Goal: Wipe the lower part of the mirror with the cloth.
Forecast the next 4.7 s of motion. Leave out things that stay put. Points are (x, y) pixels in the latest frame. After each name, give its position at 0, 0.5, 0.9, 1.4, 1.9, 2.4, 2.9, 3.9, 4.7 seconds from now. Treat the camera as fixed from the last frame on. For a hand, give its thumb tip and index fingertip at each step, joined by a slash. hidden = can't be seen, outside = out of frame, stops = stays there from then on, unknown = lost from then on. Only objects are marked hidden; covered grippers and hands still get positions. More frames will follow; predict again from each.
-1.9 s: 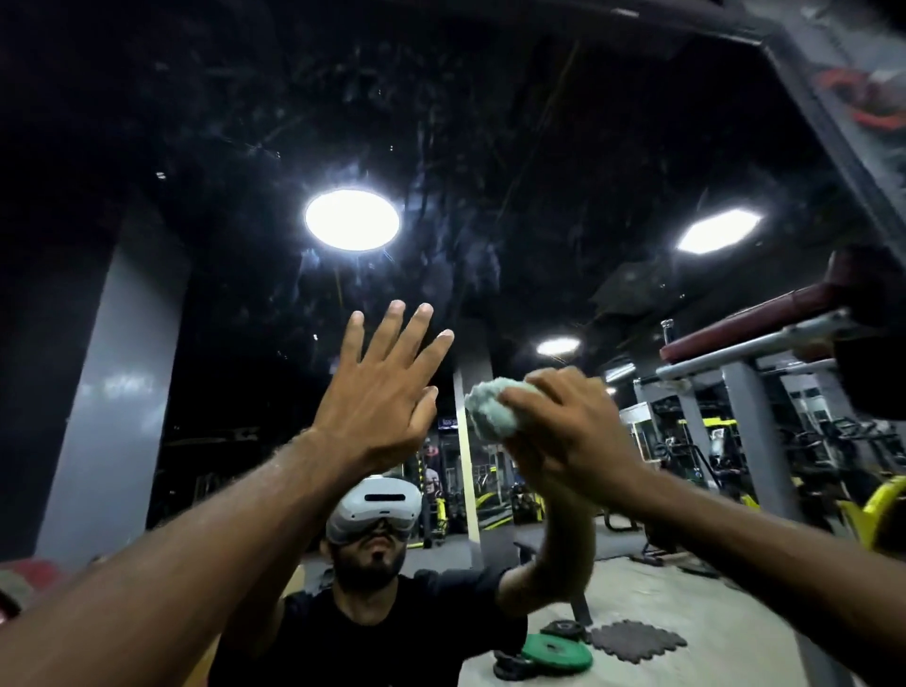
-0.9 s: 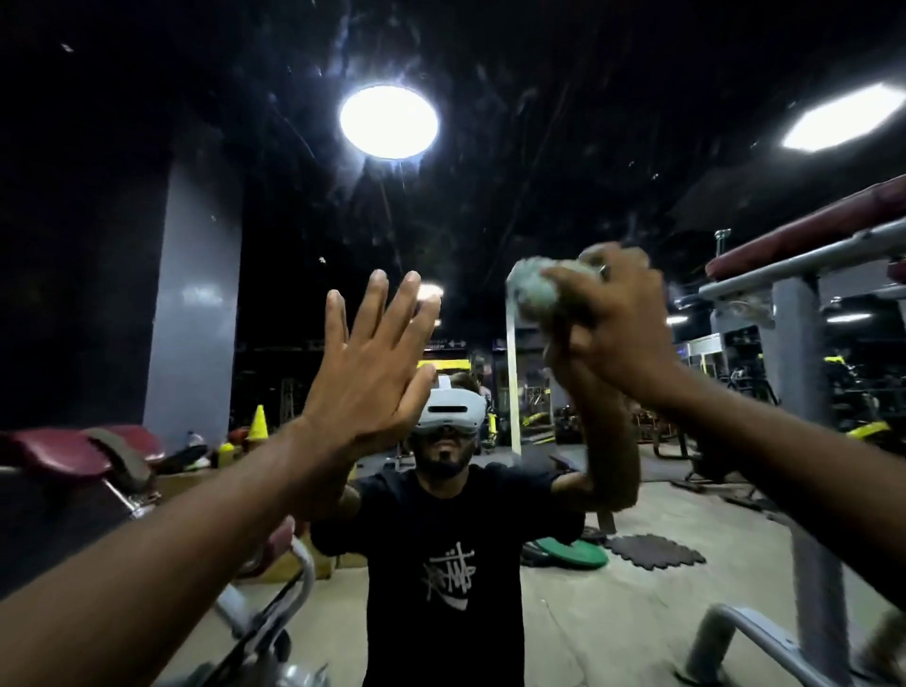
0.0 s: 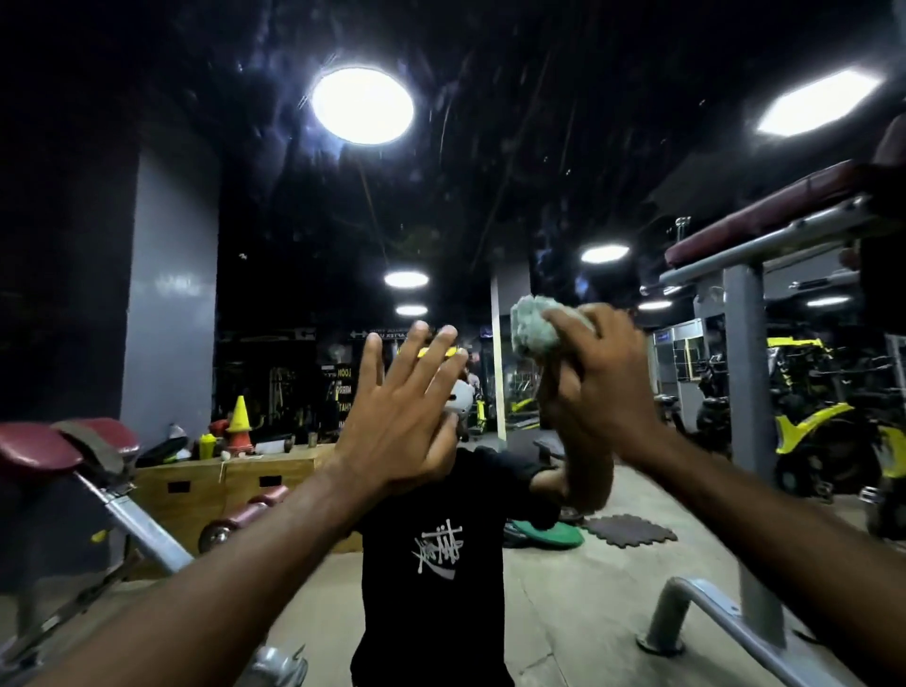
bunched light green cloth: (541, 326) (535, 274) (539, 235) (537, 292) (542, 227) (530, 296) (569, 307) (673, 181) (645, 391)
left hand: (451, 422)/(452, 356) (485, 279)/(472, 217) (484, 268)/(468, 200) (475, 301)/(464, 228) (475, 300)/(468, 229) (478, 301)/(470, 227) (486, 305)/(486, 235) (583, 285)/(573, 222) (581, 359)/(582, 296)
right hand: (553, 356)/(548, 314) (544, 306)/(540, 262) (545, 257)/(539, 223) (545, 312)/(545, 280) (550, 239)/(553, 223) (542, 323)/(542, 286) (585, 331)/(575, 288) (690, 198)/(686, 154) (666, 418)/(651, 381)

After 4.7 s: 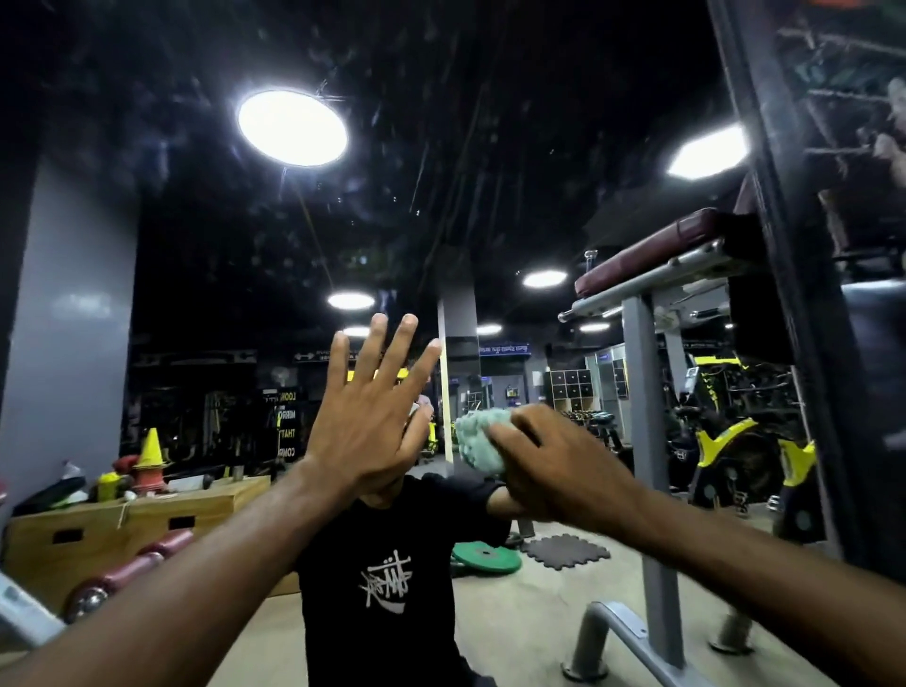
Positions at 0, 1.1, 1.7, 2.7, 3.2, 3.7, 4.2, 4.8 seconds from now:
bunched light green cloth: (483, 439) (594, 270) (594, 408) (681, 292) (708, 295) (762, 314) (790, 451) (786, 380)
left hand: (424, 406)/(427, 340) (535, 314)/(532, 254) (542, 375)/(538, 317) (604, 398)/(600, 332) (662, 306)/(651, 248) (719, 314)/(699, 260) (725, 417)/(708, 361) (712, 456)/(706, 394)
right hand: (499, 468)/(491, 428) (595, 295)/(596, 256) (599, 438)/(584, 410) (693, 309)/(686, 274) (709, 318)/(705, 285) (779, 344)/(759, 301) (813, 486)/(787, 450) (813, 405)/(793, 364)

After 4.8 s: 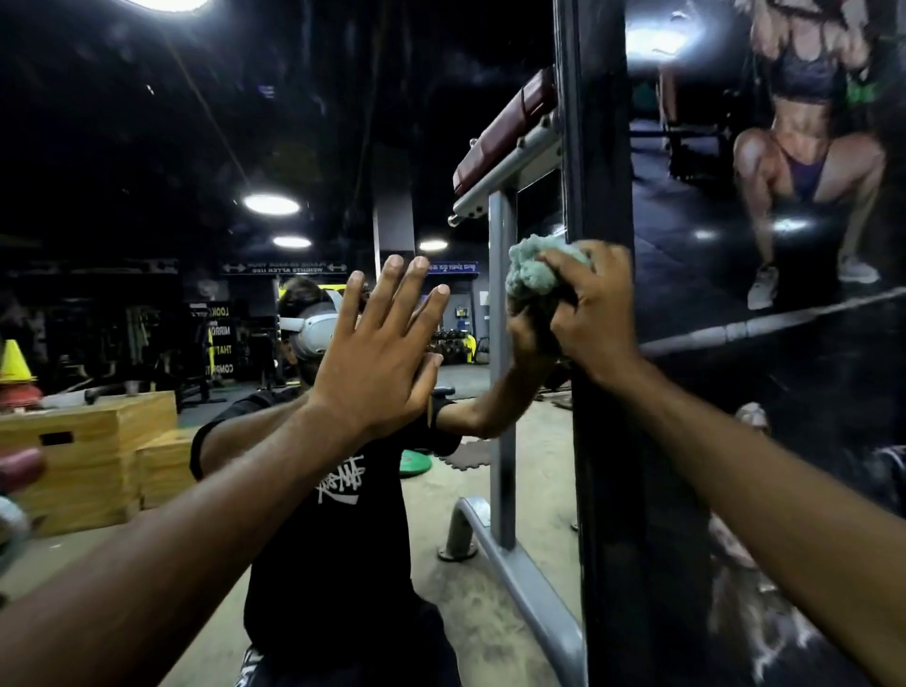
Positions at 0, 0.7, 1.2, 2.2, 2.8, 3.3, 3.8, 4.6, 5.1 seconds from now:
bunched light green cloth: (541, 268) (516, 500) (414, 432) (325, 396) (254, 277) (169, 334) (136, 302) (8, 629) outside
left hand: (432, 352)/(435, 280) (427, 467)/(428, 389) (322, 413)/(320, 338) (207, 461)/(171, 370) (100, 433)/(71, 341) (48, 424)/(29, 334) outside outside outside
right hand: (565, 297)/(548, 248) (529, 528)/(506, 490) (421, 458)/(404, 423) (329, 415)/(298, 384) (267, 314)/(239, 265) (173, 367)/(155, 322) (164, 333)/(120, 286) (25, 626)/outside outside

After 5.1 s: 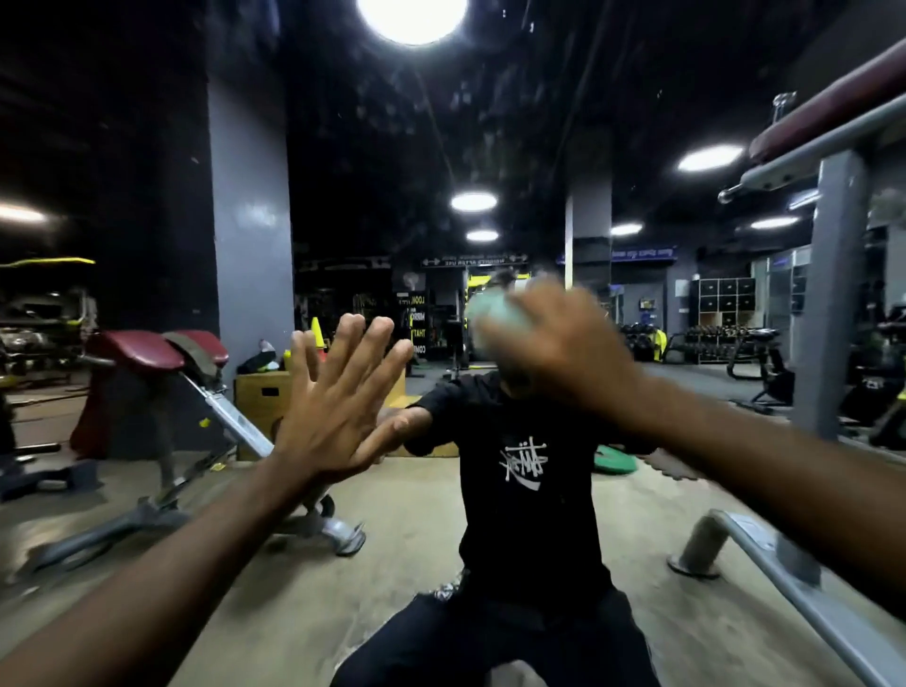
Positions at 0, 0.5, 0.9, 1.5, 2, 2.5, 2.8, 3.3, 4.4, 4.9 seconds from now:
bunched light green cloth: (497, 319) (504, 228) (444, 261) (364, 440) (322, 558) (283, 456) (239, 468) (209, 314) (153, 379) (122, 509)
left hand: (408, 407)/(398, 338) (368, 355)/(357, 289) (345, 358)/(335, 292) (330, 386)/(320, 322) (291, 474)/(284, 414) (218, 468)/(202, 403) (181, 431)/(172, 368) (159, 365)/(148, 300) (111, 397)/(103, 338) (101, 439)/(93, 383)
right hand: (512, 327)/(487, 307) (499, 259)/(502, 210) (451, 297)/(435, 251) (376, 446)/(357, 431) (331, 550)/(316, 547) (294, 459)/(273, 444) (238, 471)/(231, 461) (219, 331)/(201, 300) (161, 396)/(146, 361) (132, 517)/(118, 500)

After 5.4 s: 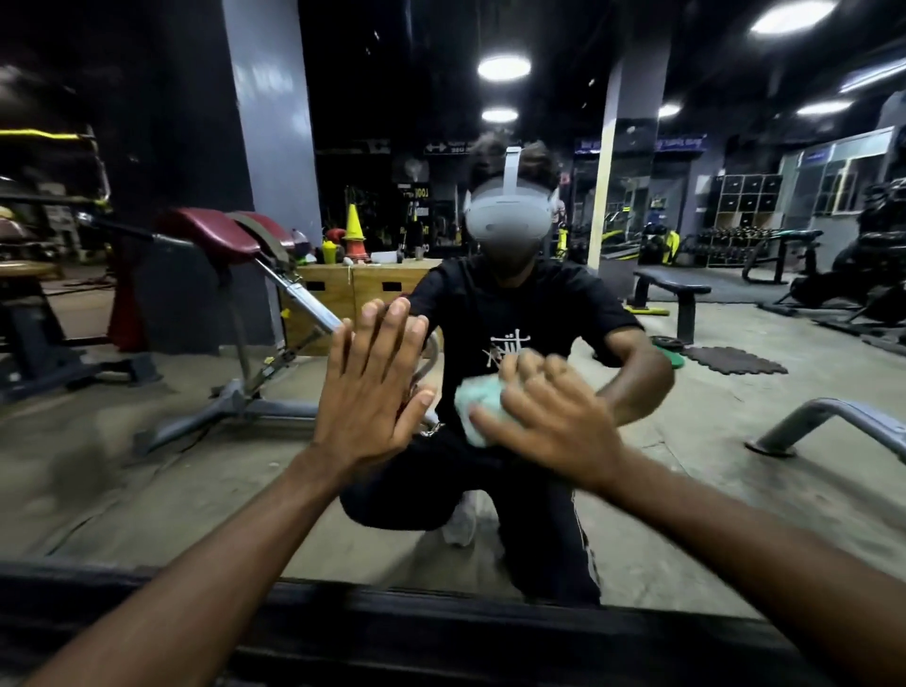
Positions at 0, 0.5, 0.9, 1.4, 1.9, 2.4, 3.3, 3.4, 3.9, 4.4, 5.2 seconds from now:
bunched light green cloth: (483, 409) (425, 239) (361, 155) outside (320, 127) (274, 330) (166, 243) (168, 251) (138, 89) (112, 76) (61, 266)
left hand: (430, 383)/(416, 315) (349, 279)/(335, 210) (271, 219)/(264, 143) (241, 181)/(220, 89) (241, 221)/(221, 144) (232, 323)/(214, 255) (102, 223)/(85, 145) (90, 211)/(58, 124) (78, 195)/(44, 110) (53, 185)/(33, 111) (28, 300)/(9, 236)
right hand: (497, 403)/(479, 395) (438, 239)/(425, 216) (367, 180)/(352, 142) (361, 38)/outside (336, 152)/(318, 96) (282, 333)/(274, 317) (185, 266)/(156, 221) (188, 271)/(153, 234) (158, 117)/(122, 60) (122, 101)/(100, 45) (85, 282)/(39, 248)

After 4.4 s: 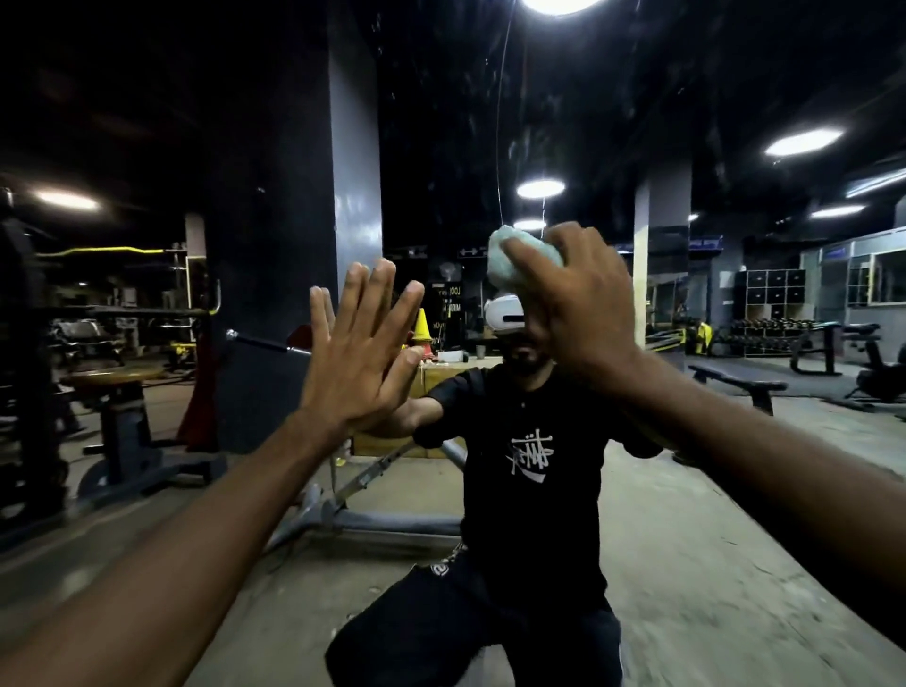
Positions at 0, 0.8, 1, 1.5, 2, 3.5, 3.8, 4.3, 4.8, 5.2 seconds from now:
bunched light green cloth: (520, 259) (410, 422) (384, 457) (311, 421) (294, 320) (191, 451) (185, 269) (172, 252) (138, 362) (136, 412)
left hand: (415, 346)/(408, 283) (347, 450)/(345, 389) (331, 446)/(329, 387) (272, 375)/(255, 306) (228, 336)/(225, 274) (137, 410)/(113, 346) (111, 364)/(102, 300) (103, 335)/(77, 271) (105, 367)/(85, 306) (106, 439)/(100, 384)
right hand: (521, 279)/(517, 236) (425, 436)/(401, 405) (391, 480)/(372, 444) (317, 449)/(300, 408) (309, 342)/(285, 304) (198, 454)/(193, 430) (199, 288)/(175, 251) (180, 279)/(167, 240) (146, 378)/(139, 349) (140, 417)/(142, 398)

